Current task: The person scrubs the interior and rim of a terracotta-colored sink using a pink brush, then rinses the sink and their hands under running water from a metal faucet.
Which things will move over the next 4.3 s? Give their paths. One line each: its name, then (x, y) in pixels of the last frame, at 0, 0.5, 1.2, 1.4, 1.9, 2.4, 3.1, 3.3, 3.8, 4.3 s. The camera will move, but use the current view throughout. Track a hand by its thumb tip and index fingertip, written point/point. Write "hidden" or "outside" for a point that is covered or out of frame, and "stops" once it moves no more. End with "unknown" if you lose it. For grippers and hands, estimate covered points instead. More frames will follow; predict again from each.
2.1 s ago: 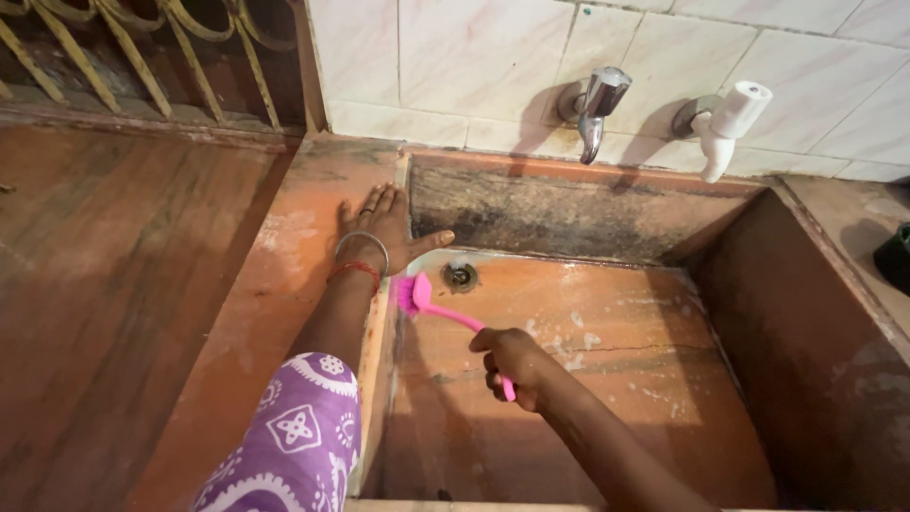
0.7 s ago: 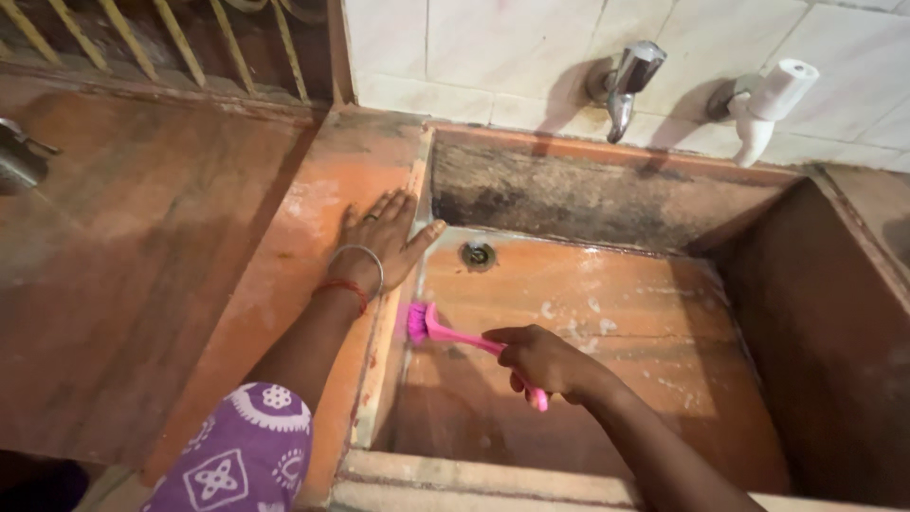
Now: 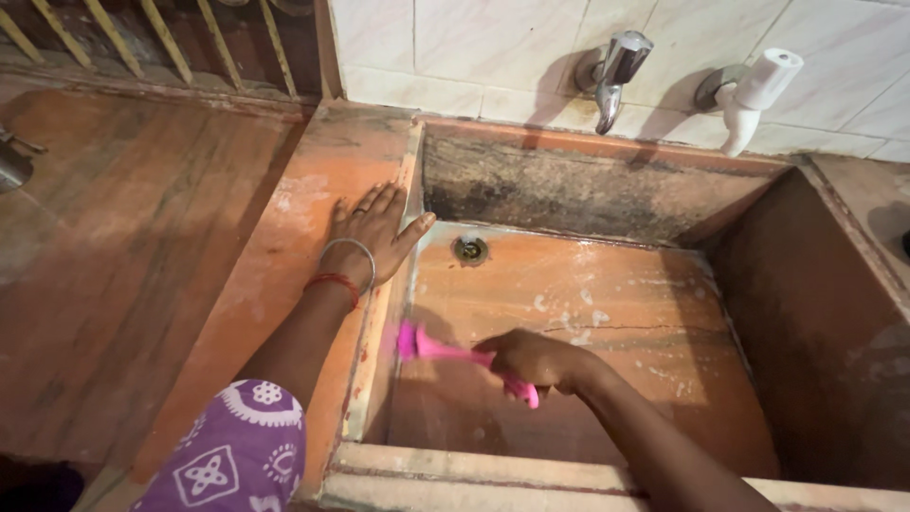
pink scrub brush: (462, 356) (460, 325) (458, 336) (471, 258) (471, 275) (482, 308) (484, 327) (481, 379) (486, 376) (474, 348)
left hand: (429, 219)/(399, 187) (431, 221)/(399, 187) (431, 219)/(399, 187) (426, 215)/(401, 186) (410, 206)/(400, 196) (402, 212)/(400, 188) (398, 277)/(396, 232) (401, 369)/(376, 287) (415, 369)/(385, 277) (417, 371)/(387, 280)
right hand: (495, 358)/(473, 341) (492, 347)/(472, 332) (484, 328)/(466, 329) (498, 286)/(479, 273) (495, 308)/(481, 286) (514, 335)/(494, 304) (518, 344)/(496, 319) (520, 411)/(488, 373) (525, 413)/(495, 375) (509, 382)/(485, 355)

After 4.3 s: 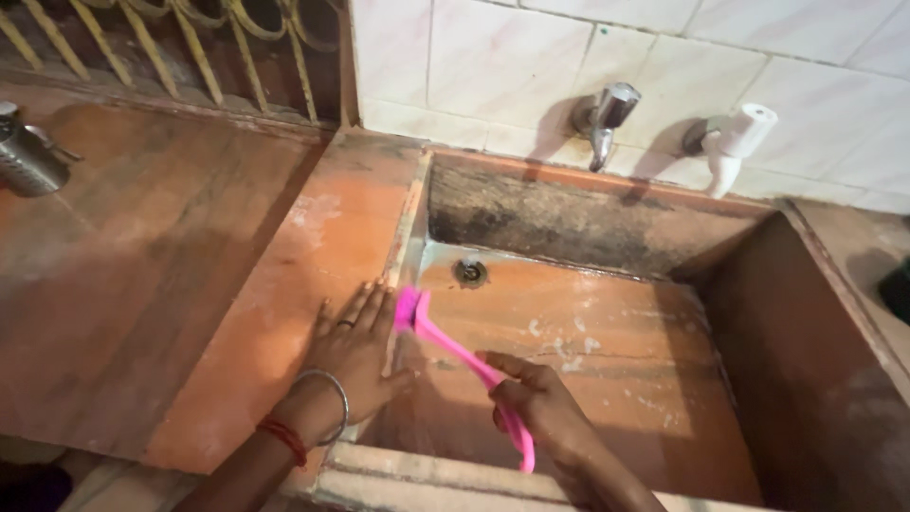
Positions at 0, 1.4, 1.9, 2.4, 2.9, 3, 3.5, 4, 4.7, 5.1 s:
pink scrub brush: (466, 357) (462, 213) (452, 192) (479, 185) (459, 179) (465, 179) (535, 194) (626, 214) (470, 176) (494, 193)
left hand: (412, 375)/(388, 289) (437, 233)/(423, 165) (436, 229)/(423, 164) (438, 231)/(425, 162) (442, 216)/(435, 155) (440, 219)/(433, 159) (446, 223)/(432, 153) (445, 223)/(430, 149) (434, 221)/(423, 157) (443, 220)/(428, 150)
right hand: (497, 390)/(477, 365) (474, 257)/(488, 236) (461, 240)/(474, 213) (477, 231)/(493, 208) (466, 220)/(474, 190) (475, 223)/(482, 193) (534, 233)/(546, 216) (610, 252)/(636, 232) (467, 219)/(479, 194) (503, 235)/(515, 208)

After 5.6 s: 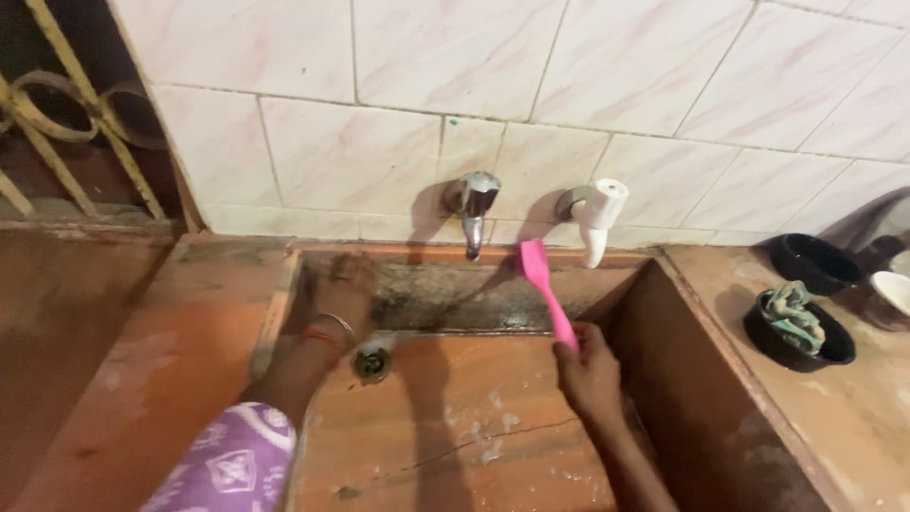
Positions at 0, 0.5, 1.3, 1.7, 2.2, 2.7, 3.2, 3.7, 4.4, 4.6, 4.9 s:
pink scrub brush: (549, 296) (553, 294) (566, 304) (538, 296) (599, 298) (620, 300) (634, 301) (572, 294) (669, 305) (647, 298) (642, 295)
left hand: (365, 309)/(372, 259) (485, 278)/(473, 248) (488, 320)/(477, 260) (482, 294)/(478, 250) (489, 318)/(476, 245) (489, 318)/(475, 249) (489, 315)/(473, 246) (491, 274)/(481, 244) (582, 302)/(578, 273) (587, 304)/(581, 279) (577, 321)/(576, 277)
right hand: (557, 343)/(567, 330) (556, 336)/(562, 317) (573, 351)/(586, 332) (554, 347)/(569, 318) (597, 338)/(621, 315) (608, 335)/(633, 314) (620, 338)/(647, 319) (576, 340)/(592, 312) (651, 331)/(673, 321) (648, 333)/(667, 322) (645, 335)/(655, 319)

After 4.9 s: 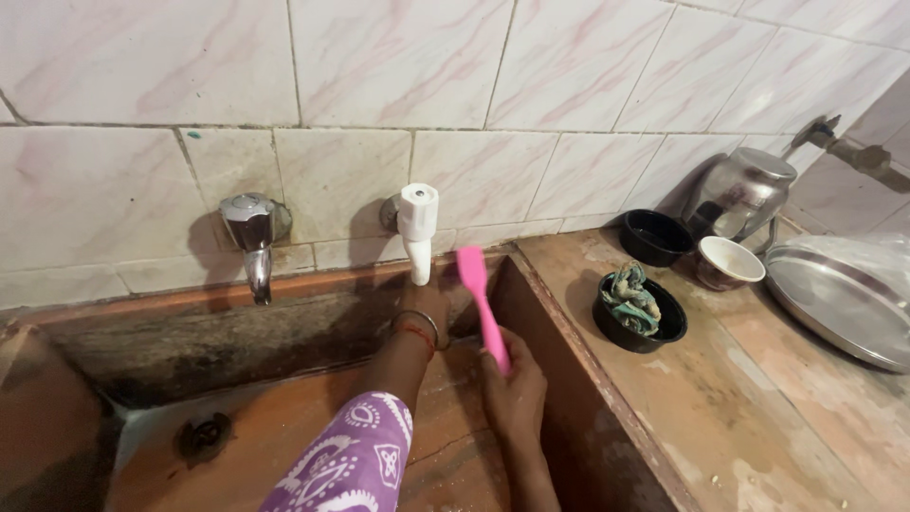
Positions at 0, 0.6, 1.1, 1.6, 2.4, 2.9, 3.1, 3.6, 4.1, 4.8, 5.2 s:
pink scrub brush: (483, 307) (506, 304) (508, 304) (511, 305) (483, 299) (498, 301) (481, 303) (468, 304) (473, 303) (492, 303) (466, 309)
left hand: (439, 337)/(435, 289) (436, 338)/(428, 310) (438, 333)/(430, 302) (439, 327)/(434, 297) (442, 340)/(437, 301) (440, 337)/(429, 300) (438, 340)/(433, 305) (441, 351)/(432, 303) (445, 346)/(435, 304) (429, 341)/(417, 303) (335, 358)/(323, 288)
right hand: (488, 353)/(501, 331) (493, 347)/(512, 336) (496, 347)/(518, 332) (499, 347)/(519, 331) (487, 344)/(507, 331) (495, 341)/(515, 328) (489, 343)/(506, 331) (486, 347)/(500, 336) (486, 345)/(501, 338) (492, 337)/(507, 334) (461, 355)/(486, 323)

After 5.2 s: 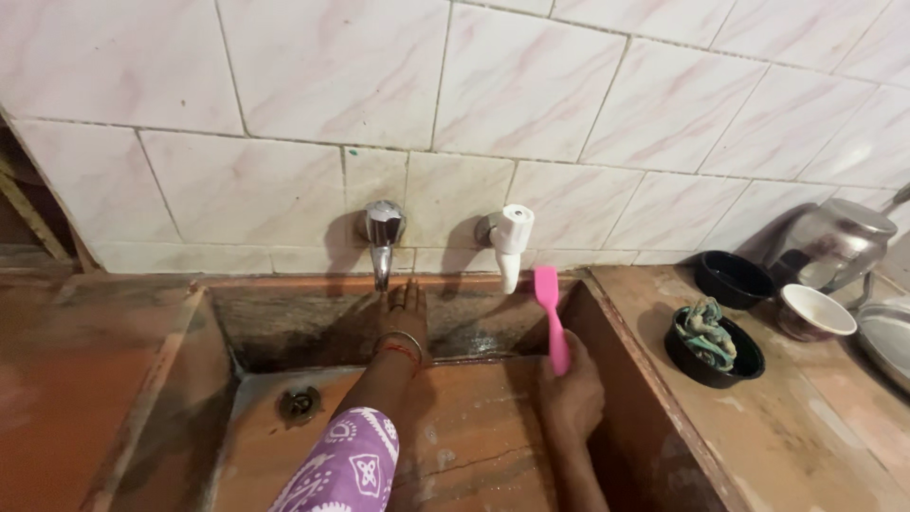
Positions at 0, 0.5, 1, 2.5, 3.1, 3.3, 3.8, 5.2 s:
pink scrub brush: (552, 317) (486, 323) (520, 318) (481, 316) (463, 321) (505, 319) (457, 320) (416, 321)
left hand: (424, 350)/(419, 287) (429, 349)/(421, 291) (428, 353)/(422, 294) (424, 369)/(417, 322) (429, 352)/(422, 320) (428, 343)/(423, 314) (388, 314)/(384, 301) (345, 353)/(338, 307)
right hand: (544, 358)/(569, 333) (492, 372)/(510, 337) (509, 364)/(527, 330) (488, 365)/(506, 336) (479, 367)/(496, 333) (501, 361)/(516, 334) (468, 367)/(485, 333) (400, 362)/(429, 333)

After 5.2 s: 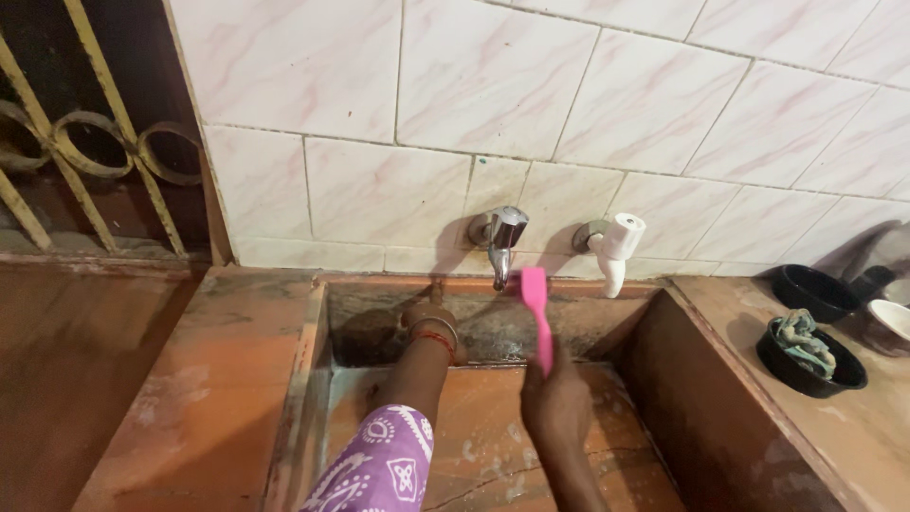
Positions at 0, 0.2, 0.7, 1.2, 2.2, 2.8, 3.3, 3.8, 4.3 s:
pink scrub brush: (540, 320) (480, 320) (495, 318) (477, 320) (407, 321) (392, 329) (357, 324) (360, 314) (353, 334)
left hand: (449, 352)/(437, 308) (451, 344)/(440, 305) (449, 339)/(442, 311) (433, 334)/(434, 314) (380, 368)/(367, 288) (369, 344)/(373, 299) (342, 340)/(336, 292) (336, 337)/(321, 289) (329, 317)/(316, 286)
right hand: (529, 358)/(552, 332) (490, 364)/(506, 336) (504, 363)/(522, 334) (478, 367)/(497, 334) (406, 372)/(425, 339) (396, 375)/(414, 340) (367, 368)/(384, 331) (378, 354)/(389, 319) (362, 382)/(383, 341)

